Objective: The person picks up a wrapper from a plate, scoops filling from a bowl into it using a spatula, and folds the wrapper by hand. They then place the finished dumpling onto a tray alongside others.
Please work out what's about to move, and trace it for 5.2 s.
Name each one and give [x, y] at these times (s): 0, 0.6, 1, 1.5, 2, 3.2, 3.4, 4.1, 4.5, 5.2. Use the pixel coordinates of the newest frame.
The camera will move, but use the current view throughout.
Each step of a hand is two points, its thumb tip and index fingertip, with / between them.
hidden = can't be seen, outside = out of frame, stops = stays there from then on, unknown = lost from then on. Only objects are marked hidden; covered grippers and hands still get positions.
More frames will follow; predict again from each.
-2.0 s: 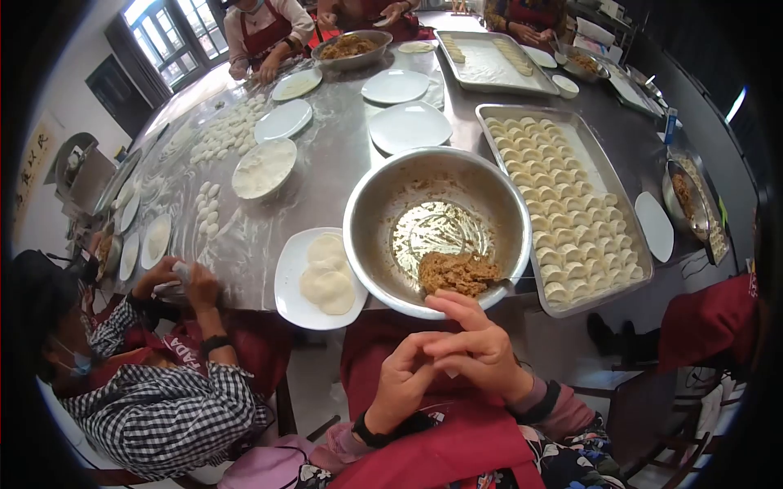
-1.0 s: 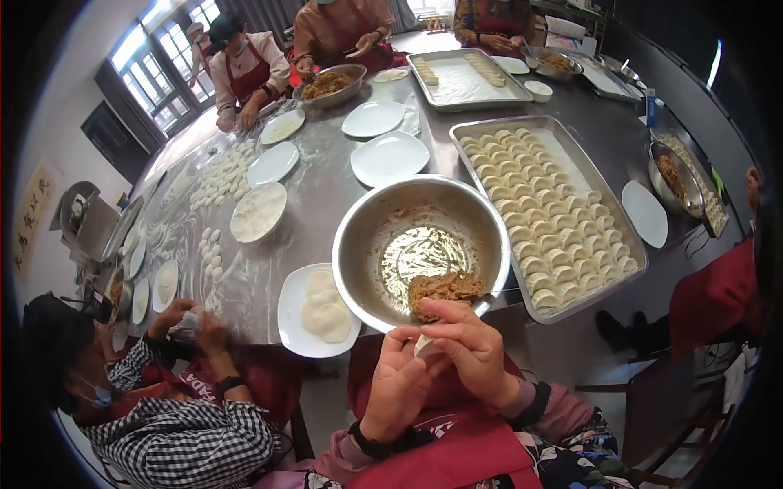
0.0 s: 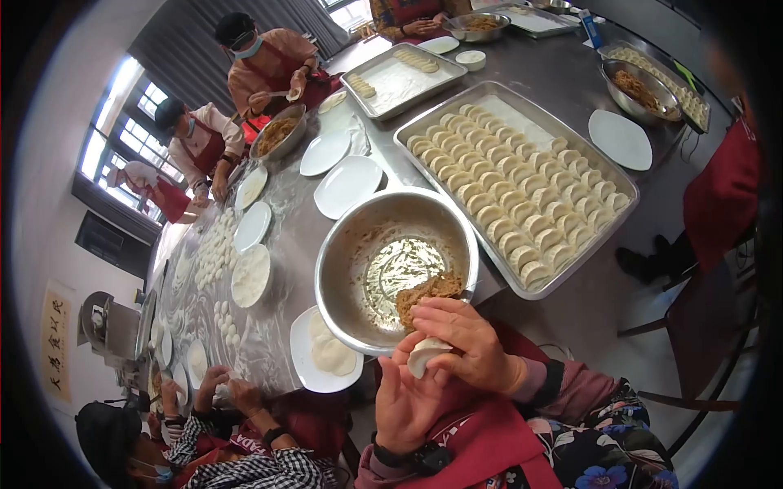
crescent dumpling: [426, 356] [432, 363] [440, 367] hidden hidden [453, 360] [455, 363] [470, 369] [498, 359] [495, 317]
left hand: [372, 358]/[415, 333] [394, 358]/[432, 334] [399, 354]/[446, 334] [425, 347]/[462, 334] [425, 345]/[467, 331] [396, 355]/[454, 334] [404, 352]/[458, 331] [415, 357]/[471, 330] [437, 345]/[489, 310] [447, 318]/[491, 276]
right hand: [430, 350]/[420, 330] [437, 359]/[426, 343] [448, 357]/[437, 352] [457, 369]/[450, 366] [456, 373]/[457, 372] [458, 358]/[442, 343] [459, 353]/[449, 343] [476, 367]/[466, 332] [494, 360]/[486, 330] [493, 327]/[480, 300]

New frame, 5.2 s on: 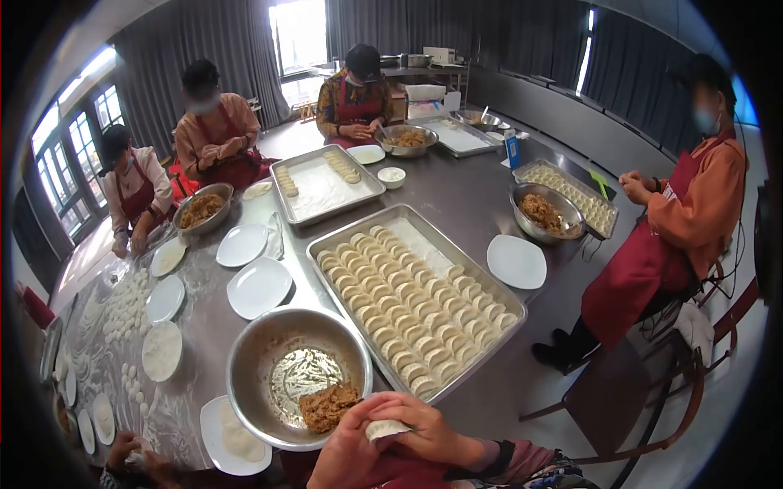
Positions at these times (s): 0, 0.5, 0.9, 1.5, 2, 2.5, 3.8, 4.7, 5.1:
crescent dumpling: [387, 429] [456, 290] [442, 258] [442, 266] stops
round dumpling wrapper: [240, 441] [240, 441] [240, 441] [240, 441] [240, 441] [240, 441] [240, 441] [239, 435] [225, 433]
left hand: [351, 431]/[383, 400] [245, 446]/[256, 414] [224, 462]/[232, 443] [230, 448]/[240, 433] [227, 456]/[235, 448] [212, 459]/[205, 454] [243, 445]/[241, 441] [229, 442]/[218, 426] [219, 433]/[209, 421]
right hand: [386, 433]/[375, 414] [457, 292]/[451, 284] [444, 258]/[439, 253] [443, 265]/[438, 260] [446, 265]/[445, 266] [428, 328]/[414, 320] [393, 421]/[383, 414] stops

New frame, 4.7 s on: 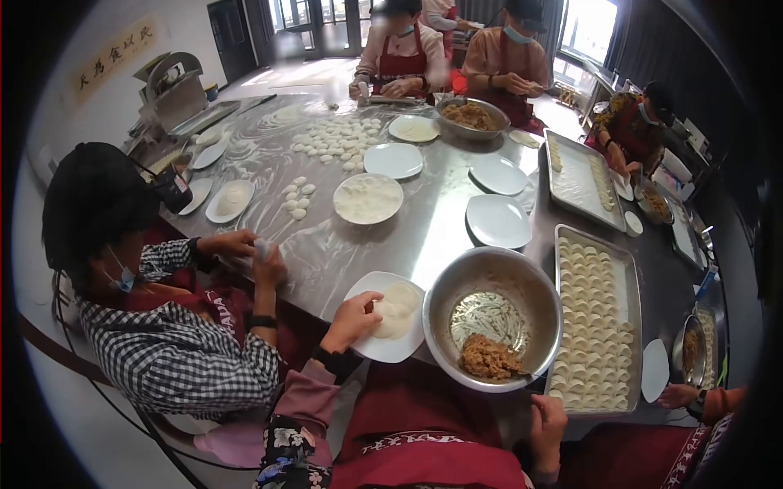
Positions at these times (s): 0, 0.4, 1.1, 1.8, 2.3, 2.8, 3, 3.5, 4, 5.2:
round dumpling wrapper: [388, 319] [406, 316] [521, 366] [462, 344] [401, 344] [378, 375] [383, 370] [392, 358] [338, 315] [401, 361]
flat metal spatula: [524, 374] [524, 374] [524, 374] [524, 374] [522, 374] [532, 367] [537, 369] [532, 371] [528, 361] [535, 359]
left hand: [378, 319]/[380, 299] [408, 316]/[409, 300] [501, 354]/[499, 345] [460, 341]/[465, 318] [395, 341]/[401, 324] [373, 369]/[380, 361] [375, 362]/[382, 355] [387, 352]/[392, 345] [332, 312]/[316, 282] [391, 353]/[401, 344]
right hand: [535, 409]/[536, 400] [553, 412]/[556, 402] [531, 371]/[529, 367] [559, 362]/[568, 345] [529, 382]/[534, 370] [558, 373]/[556, 369] [561, 379]/[560, 373] [553, 376]/[551, 372] [558, 375]/[552, 370] [556, 351]/[552, 352]

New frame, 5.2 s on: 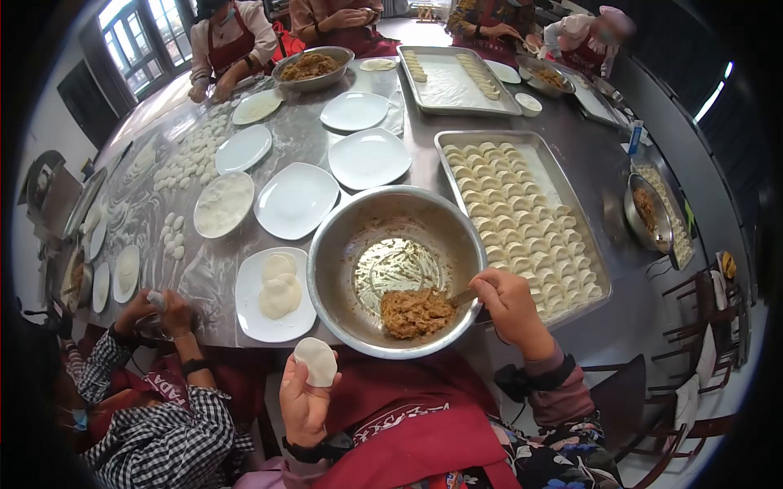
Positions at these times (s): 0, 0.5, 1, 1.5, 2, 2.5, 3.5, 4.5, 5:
round dumpling wrapper: [316, 363] [320, 348] [348, 337] [348, 337] [356, 329] [351, 330] [354, 330] [386, 315] [363, 314]
flat metal spatula: [462, 297] [476, 300] [452, 301] [455, 320] [444, 310] [451, 324] [452, 311] [408, 336] [404, 327]
left hand: [299, 361]/[306, 346] [288, 355]/[307, 332] [319, 341]/[336, 321] [320, 340]/[338, 320] [328, 335]/[346, 312] [325, 335]/[341, 315] [327, 332]/[344, 314] [337, 314]/[383, 294] [313, 318]/[359, 293]
right hand: [479, 283]/[476, 286] [502, 284]/[491, 288] [483, 307]/[475, 302] [490, 315]/[479, 310] [477, 326]/[468, 318] [480, 325]/[467, 319] [479, 324]/[468, 314] [447, 380]/[431, 370] [450, 367]/[437, 356]

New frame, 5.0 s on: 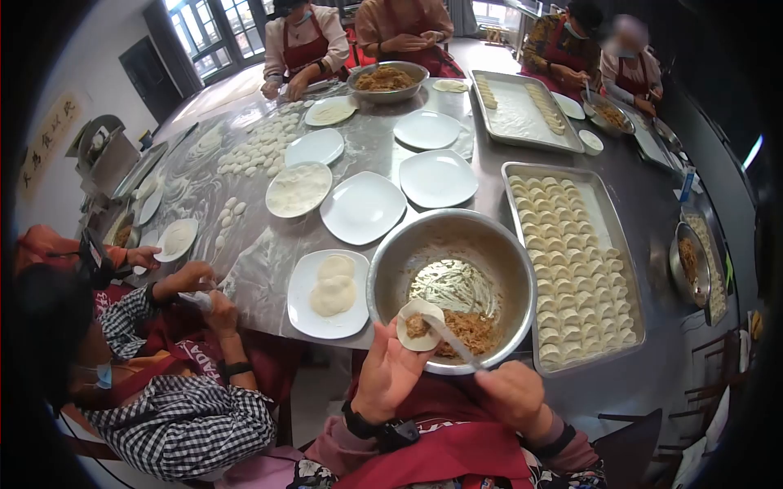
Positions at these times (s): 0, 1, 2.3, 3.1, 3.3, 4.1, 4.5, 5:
round dumpling wrapper: [420, 325] [392, 336] [391, 343] [441, 334] [428, 331] [423, 337] [455, 348] [452, 356]
flat metal spatula: [455, 344] [486, 348] [495, 331] [461, 352] [465, 350] [485, 348] [487, 362] hidden
left hand: [374, 322]/[419, 305] [344, 335]/[381, 317] [355, 340]/[382, 325] [402, 325]/[439, 312] [393, 324]/[428, 312] [376, 330]/[414, 317] [413, 339]/[449, 327] [453, 373]/[456, 342]
right hand: [490, 387]/[481, 374] [507, 356]/[504, 349] [515, 329]/[508, 326] [483, 391]/[475, 383] [490, 391]/[486, 380] [499, 362]/[499, 351] [474, 373]/[469, 360] [468, 361]/[474, 355]

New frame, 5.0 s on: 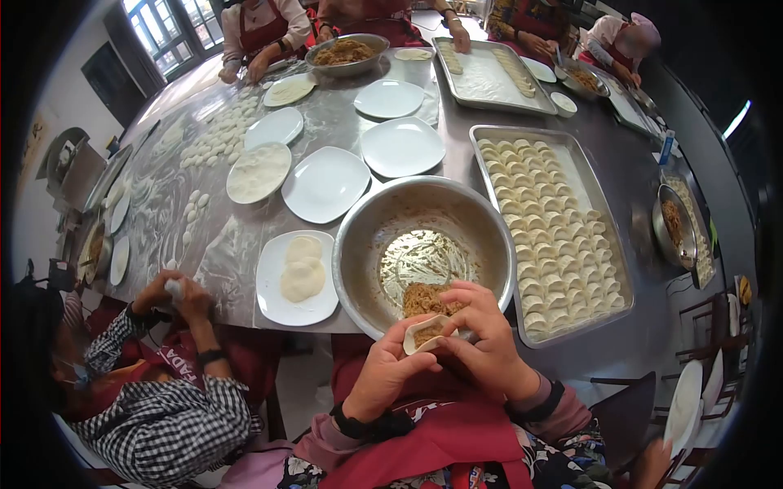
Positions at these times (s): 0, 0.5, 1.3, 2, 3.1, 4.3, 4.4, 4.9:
left hand: [430, 354]/[431, 319] [425, 345]/[432, 313] [429, 347]/[425, 316] [427, 345]/[428, 324] [424, 338]/[426, 311] [435, 344]/[439, 320] stops
right hand: [446, 339]/[451, 332] [471, 319]/[473, 306] [445, 337]/[452, 332] [449, 334]/[452, 322] [446, 338]/[451, 328] [442, 335]/[451, 326] [442, 334]/[449, 322] [441, 337]/[450, 330]

